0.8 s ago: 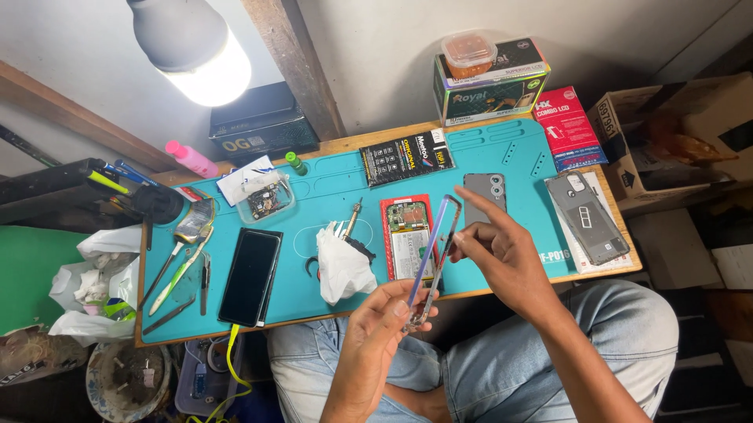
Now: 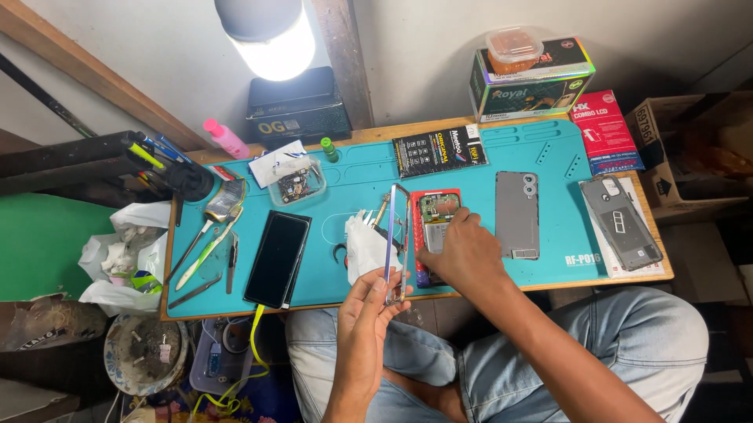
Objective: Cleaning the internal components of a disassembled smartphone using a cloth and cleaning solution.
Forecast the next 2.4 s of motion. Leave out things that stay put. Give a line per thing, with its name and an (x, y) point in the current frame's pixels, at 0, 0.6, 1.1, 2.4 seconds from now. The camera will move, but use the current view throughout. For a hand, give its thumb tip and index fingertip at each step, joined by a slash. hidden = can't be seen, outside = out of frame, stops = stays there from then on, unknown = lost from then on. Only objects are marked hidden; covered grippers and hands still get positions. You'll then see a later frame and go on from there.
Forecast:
purple phone frame: (398, 244) (395, 245) (469, 249) (454, 229)
opened smartphone with exposed circuit board: (440, 229) (464, 231) (466, 237) (475, 242)
left hand: (381, 281)/(397, 272) (376, 289)/(392, 277) (459, 304)/(432, 268) (447, 282)/(416, 248)
right hand: (416, 251)/(459, 222) (451, 237)/(471, 213) (476, 237)/(472, 211) (485, 238)/(479, 211)

